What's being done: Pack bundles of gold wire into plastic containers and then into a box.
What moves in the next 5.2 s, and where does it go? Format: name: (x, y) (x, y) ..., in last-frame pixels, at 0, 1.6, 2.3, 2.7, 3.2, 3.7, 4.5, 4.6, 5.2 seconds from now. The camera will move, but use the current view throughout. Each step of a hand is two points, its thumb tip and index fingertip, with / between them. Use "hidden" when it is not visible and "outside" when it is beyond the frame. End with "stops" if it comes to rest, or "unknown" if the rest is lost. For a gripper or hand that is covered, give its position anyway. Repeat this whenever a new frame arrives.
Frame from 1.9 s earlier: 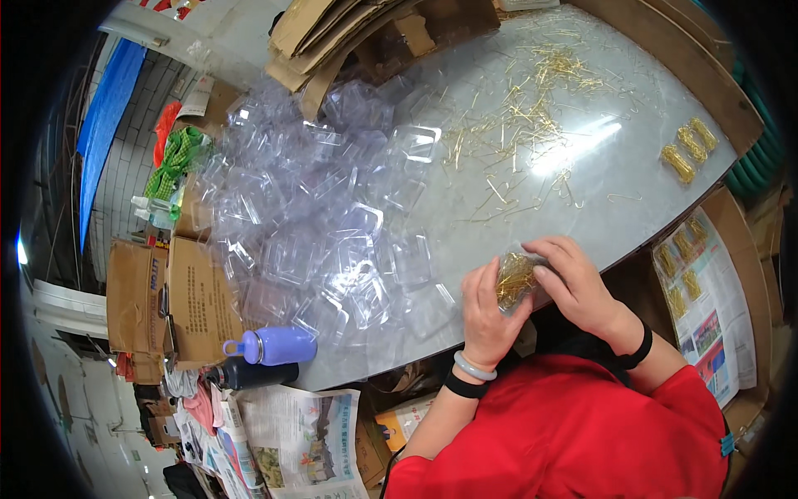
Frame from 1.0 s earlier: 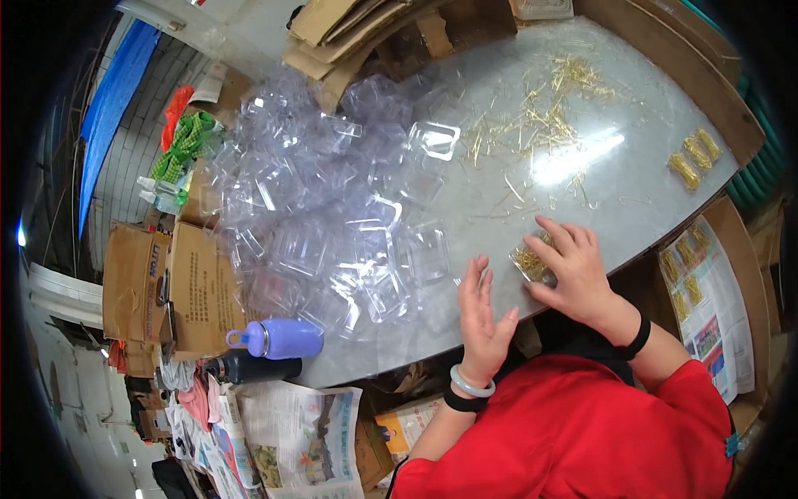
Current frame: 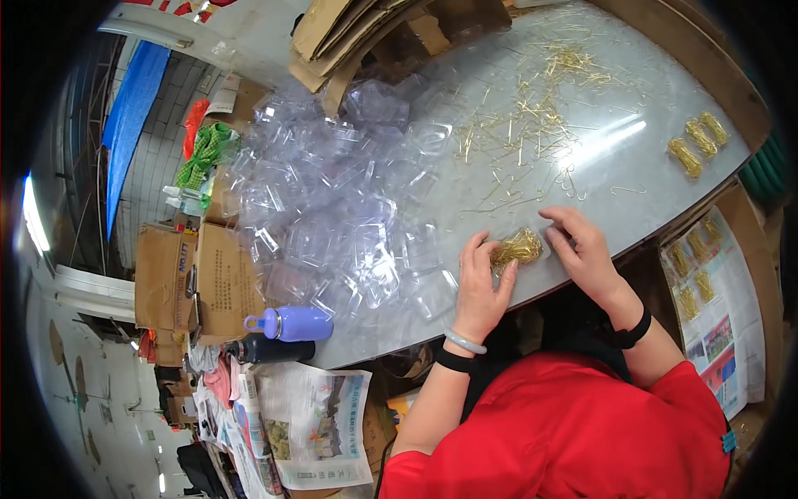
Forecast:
clear plastic container of gold wire: (515, 251) (512, 264) (516, 271) (499, 273) (502, 268) (507, 265) (515, 260) (515, 262) (502, 269)
left hand: (513, 266)/(493, 236) (523, 282)/(506, 248) (527, 290)/(514, 265) (495, 289)/(473, 249) (503, 286)/(487, 248) (506, 282)/(492, 245) (485, 285)/(465, 255) (487, 286)/(467, 256) (493, 282)/(481, 253)
right hand: (543, 239)/(542, 214) (532, 249)/(538, 245) (544, 269)/(546, 244) (523, 303)/(515, 259) (525, 290)/(517, 254) (530, 277)/(523, 243) (519, 282)/(517, 244) (521, 286)/(518, 247) (515, 294)/(510, 251)

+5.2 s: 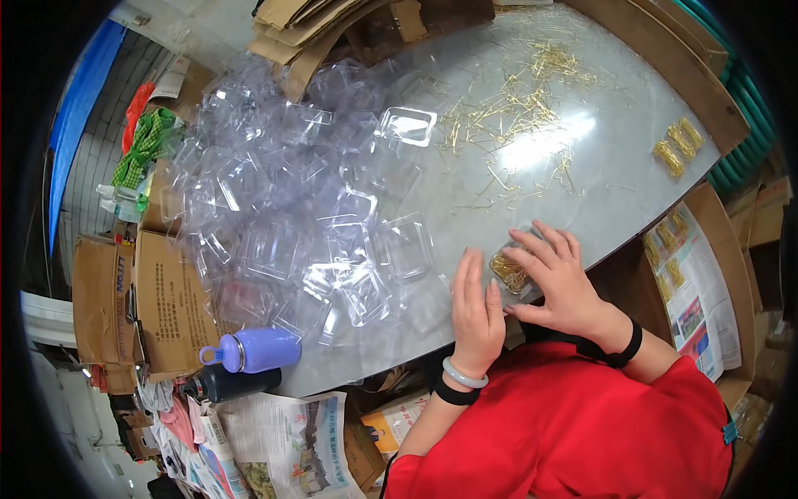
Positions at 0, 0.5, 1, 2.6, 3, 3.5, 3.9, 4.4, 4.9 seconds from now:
clear plastic container of gold wire: (511, 269) (517, 269) (519, 273) (518, 278) (504, 265) (498, 224) (498, 224) (507, 234) (516, 257)
left hand: (494, 284)/(478, 252) (510, 285)/(496, 255) (527, 288)/(507, 255) (530, 301)/(499, 260) (511, 284)/(489, 251) (517, 285)/(505, 263) (510, 272)/(495, 248) (501, 279)/(485, 264) (520, 277)/(495, 253)
right hand: (516, 295)/(512, 249) (528, 285)/(525, 241) (540, 256)/(537, 249) (529, 240)/(524, 191) (545, 233)/(531, 197) (554, 234)/(546, 205) (561, 232)/(555, 209) (515, 259)/(505, 206) (532, 288)/(537, 227)

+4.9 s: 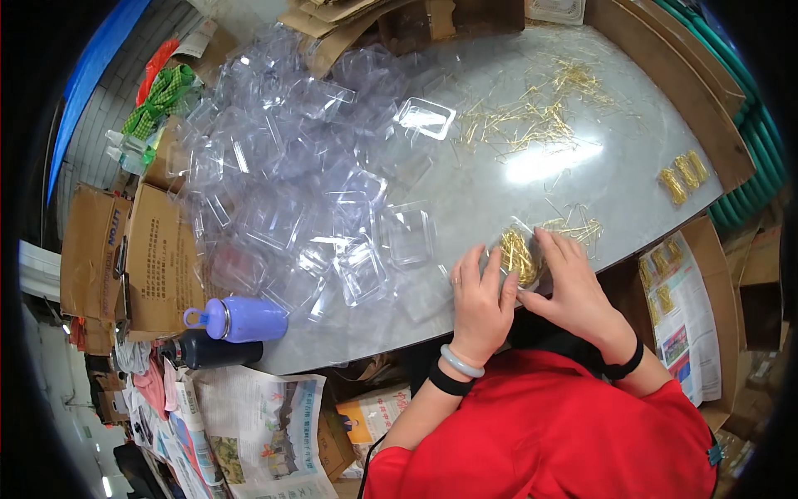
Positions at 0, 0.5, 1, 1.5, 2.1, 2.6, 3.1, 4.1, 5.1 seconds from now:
clear plastic container of gold wire: (517, 256) (505, 252) (509, 254) (513, 257) (515, 263) (513, 263) (512, 262) (516, 266) (516, 272)
left hand: (516, 278)/(495, 252) (518, 283)/(489, 244) (527, 288)/(509, 246) (522, 295)/(497, 236) (520, 297)/(505, 240) (522, 299)/(509, 244) (525, 296)/(509, 252) (528, 300)/(511, 253) (529, 302)/(510, 255)
right hand: (527, 290)/(539, 231) (550, 240)/(540, 211) (541, 249)/(543, 241) (548, 242)/(546, 238) (547, 269)/(552, 248) (546, 257)/(544, 246) (547, 263)/(550, 246) (542, 281)/(540, 266) (537, 239)/(543, 238)

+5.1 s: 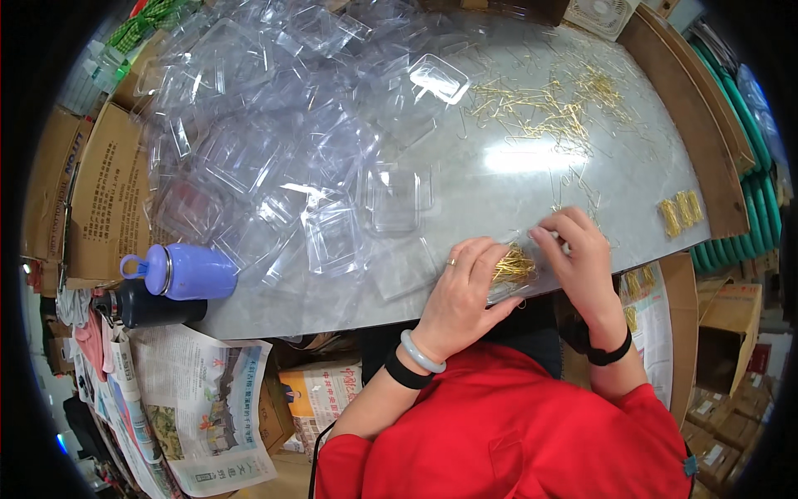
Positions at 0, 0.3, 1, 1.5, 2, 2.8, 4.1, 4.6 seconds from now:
clear plastic container of gold wire: (514, 267) (511, 265) (509, 263) (501, 261) (498, 253) (500, 247) (468, 194) (468, 194)
left hand: (512, 299)/(505, 246) (515, 298)/(499, 238) (510, 297)/(505, 255) (508, 290)/(477, 223) (500, 285)/(463, 212) (504, 282)/(472, 218) (518, 277)/(515, 223) (510, 281)/(510, 230)
right hand: (534, 235)/(540, 235) (533, 226)/(535, 224) (535, 253)/(534, 241) (514, 293)/(537, 235) (545, 235)/(560, 196) (565, 245)/(591, 201) (546, 261)/(540, 242) (529, 271)/(533, 230)

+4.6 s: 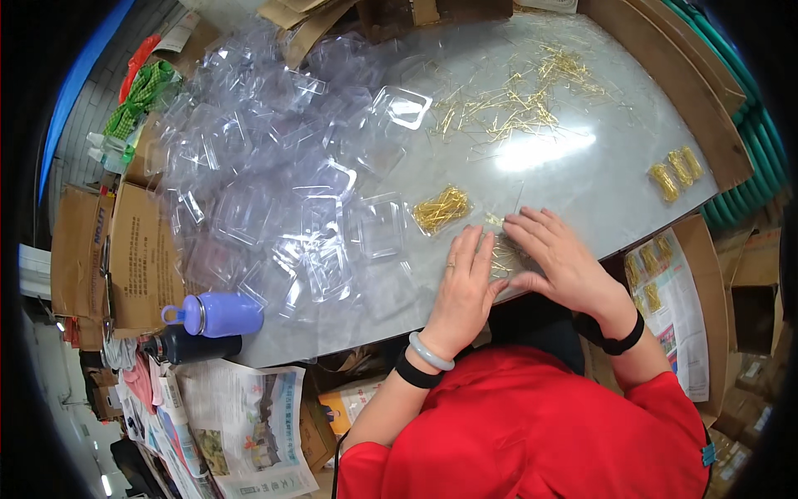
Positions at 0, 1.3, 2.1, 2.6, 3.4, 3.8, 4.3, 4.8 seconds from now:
clear plastic container of gold wire: (441, 210) (441, 210) (441, 210) (441, 210) (441, 210) (457, 227) (508, 342) (498, 313)
small bunch of loose gold wires: (501, 254) (516, 254) (507, 258) (511, 251) (517, 241) (516, 244) (501, 254) (492, 302)
left hand: (503, 282)/(490, 234) (520, 289)/(508, 239) (491, 278)/(495, 229) (489, 279)/(495, 229) (425, 240)/(429, 239) (431, 251)/(437, 253) (475, 349)/(479, 354) (474, 324)/(483, 329)
right hand: (517, 269)/(512, 229) (531, 274)/(519, 246) (519, 273)/(511, 242) (515, 273)/(503, 252) (543, 247)/(537, 232) (541, 247)/(536, 234) (529, 255)/(523, 242) (521, 304)/(511, 291)

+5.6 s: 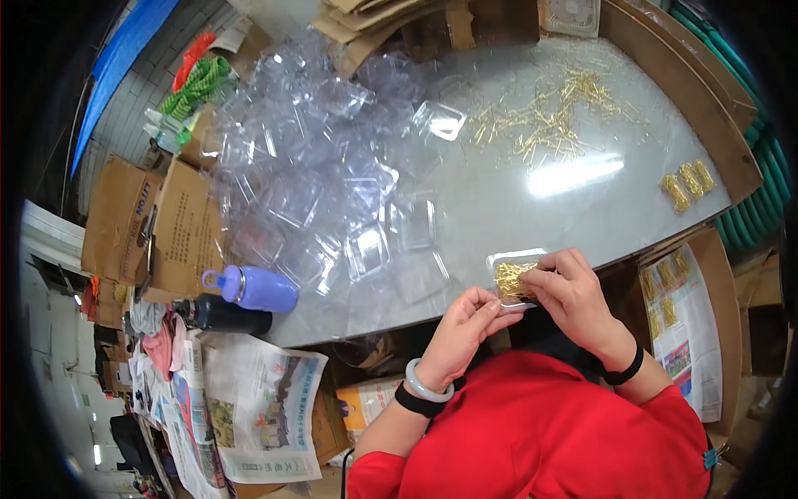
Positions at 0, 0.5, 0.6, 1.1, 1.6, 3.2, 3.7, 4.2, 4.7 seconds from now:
clear plastic container of gold wire: (516, 279) (517, 259) (516, 258) (528, 257) (522, 256) (656, 204) stops
left hand: (495, 299)/(502, 303) (491, 282)/(487, 260) (493, 284)/(491, 261) (518, 283)/(515, 244) (515, 281)/(510, 248) (504, 294)/(479, 235) (502, 294)/(481, 239) (497, 291)/(483, 241) (495, 289)/(482, 242)
right hand: (538, 289)/(528, 276) (533, 268)/(526, 253) (536, 268)/(532, 248) (532, 302)/(544, 251) (533, 260)/(528, 234) (648, 219)/(665, 200) (687, 222)/(681, 229) (674, 208)/(670, 218) (672, 217)/(669, 228)

